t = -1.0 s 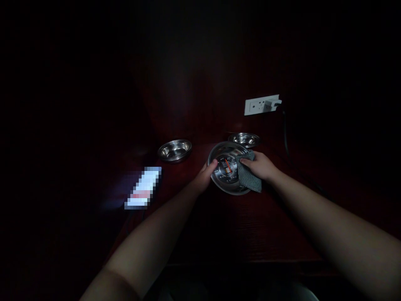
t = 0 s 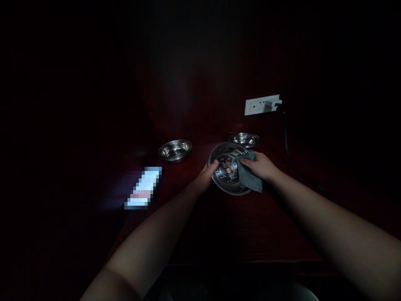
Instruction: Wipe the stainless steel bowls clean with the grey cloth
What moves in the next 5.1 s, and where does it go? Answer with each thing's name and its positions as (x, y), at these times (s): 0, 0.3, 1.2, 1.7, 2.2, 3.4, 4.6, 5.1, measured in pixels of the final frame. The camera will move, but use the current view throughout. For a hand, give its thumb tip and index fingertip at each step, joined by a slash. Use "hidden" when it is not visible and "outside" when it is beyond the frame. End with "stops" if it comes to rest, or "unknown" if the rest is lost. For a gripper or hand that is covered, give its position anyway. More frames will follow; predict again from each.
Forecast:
large steel bowl with sticker: (230, 169) (230, 169) (230, 163) (229, 163) (232, 160) (230, 162) (228, 160) (228, 164)
grey cloth: (249, 174) (249, 175) (248, 170) (245, 170) stops
left hand: (216, 161)/(220, 156) (216, 160)/(220, 155) (228, 171)/(220, 152) (224, 166)/(217, 151) (228, 171)/(217, 146) (222, 167)/(221, 153) (221, 164)/(216, 149) (218, 164)/(217, 152)
right hand: (241, 160)/(241, 159) (242, 160)/(240, 159) (242, 156)/(242, 155) (245, 156)/(241, 156) (243, 152)/(243, 159) (241, 156)/(241, 157) stops

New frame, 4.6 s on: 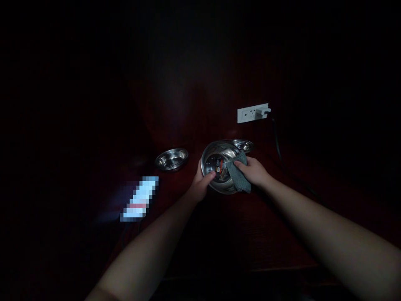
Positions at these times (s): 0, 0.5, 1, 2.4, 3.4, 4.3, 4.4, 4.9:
large steel bowl with sticker: (222, 167) (223, 171) (226, 178) (225, 168) (225, 170) (227, 172) stops
left hand: (215, 172)/(211, 157) (213, 171)/(212, 160) (210, 171)/(219, 170) (221, 183)/(223, 173) (218, 183)/(223, 174) (218, 178)/(224, 174) (218, 176)/(224, 173) (217, 172)/(224, 174)
right hand: (235, 163)/(234, 165) (235, 164)/(234, 164) (235, 166)/(234, 165) (238, 162)/(237, 163) (238, 163)/(236, 163) (237, 164)/(235, 163) (236, 163)/(235, 163) (243, 158)/(239, 165)

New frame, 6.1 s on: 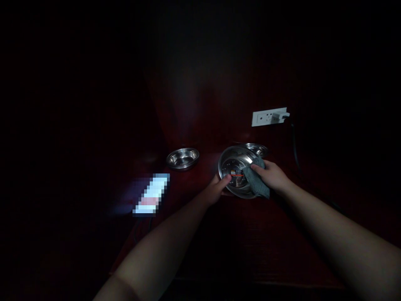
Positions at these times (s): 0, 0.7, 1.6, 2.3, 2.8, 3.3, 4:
left hand: (230, 175)/(230, 168) (233, 176)/(232, 166) (233, 178)/(236, 172) (232, 177)/(236, 170) (229, 179)/(233, 174) (222, 170)/(230, 171) (226, 173)/(223, 166)
right hand: (252, 166)/(250, 166) (249, 170)/(248, 167) (251, 166)/(250, 167) (251, 168)/(251, 170) (251, 168)/(251, 168) (253, 163)/(252, 164) (258, 160)/(257, 163)

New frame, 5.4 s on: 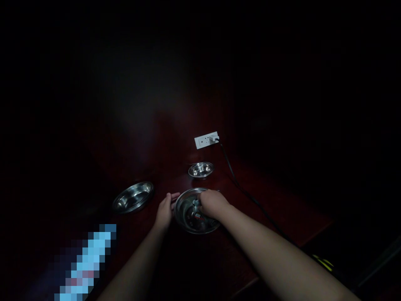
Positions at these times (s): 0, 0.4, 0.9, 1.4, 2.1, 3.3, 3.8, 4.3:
large steel bowl with sticker: (197, 211) (204, 212) (204, 212) (204, 212) (204, 212) (204, 212) (207, 207) (202, 201)
left hand: (173, 193)/(181, 195) (201, 179)/(200, 176) (205, 179)/(204, 177) (206, 176)/(205, 177) (206, 175)/(205, 175) (171, 192)/(176, 191) (198, 211)/(194, 195) (182, 200)/(186, 195)
right hand: (200, 206)/(200, 203) (204, 205)/(202, 203) (204, 205)/(202, 203) (204, 205)/(202, 203) (203, 207)/(202, 203) (204, 209)/(202, 205) (195, 198)/(195, 196) (196, 217)/(194, 219)

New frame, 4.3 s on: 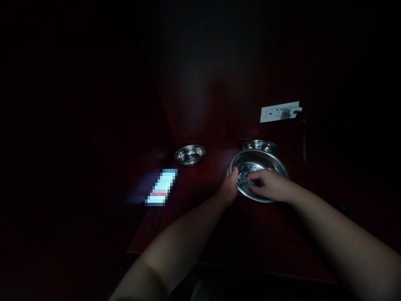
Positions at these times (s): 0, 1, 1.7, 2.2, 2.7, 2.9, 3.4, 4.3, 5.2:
large steel bowl with sticker: (258, 176) hidden (253, 170) (249, 170) (251, 172) (251, 172) (248, 168) (232, 160) (233, 162)
grey cloth: (249, 182) (250, 174) (245, 176) (250, 176) (252, 178) (251, 177) (243, 172) (265, 166) (265, 167)
right hand: (250, 187)/(245, 188) (246, 174)/(240, 172) (247, 179)/(241, 174) (258, 163)/(256, 161) (261, 164)/(259, 159) (259, 163)/(259, 156) (241, 178)/(247, 174) (265, 160)/(269, 147) (267, 155)/(267, 153)

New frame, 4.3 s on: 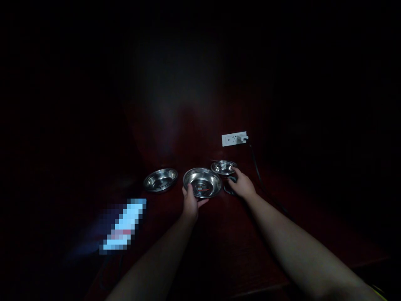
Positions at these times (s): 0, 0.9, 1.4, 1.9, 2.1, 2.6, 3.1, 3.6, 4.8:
large steel bowl with sticker: (202, 183) (203, 185) (212, 179) (220, 174) (220, 174) (221, 174) (223, 174) (225, 174) (226, 170)
right hand: (229, 180)/(231, 168) (231, 175)/(231, 173) (227, 175)/(226, 172) (228, 175)/(228, 172) (229, 175)/(228, 172) (230, 177)/(230, 169) (232, 177)/(234, 170) (234, 177)/(237, 174) (236, 181)/(238, 169)

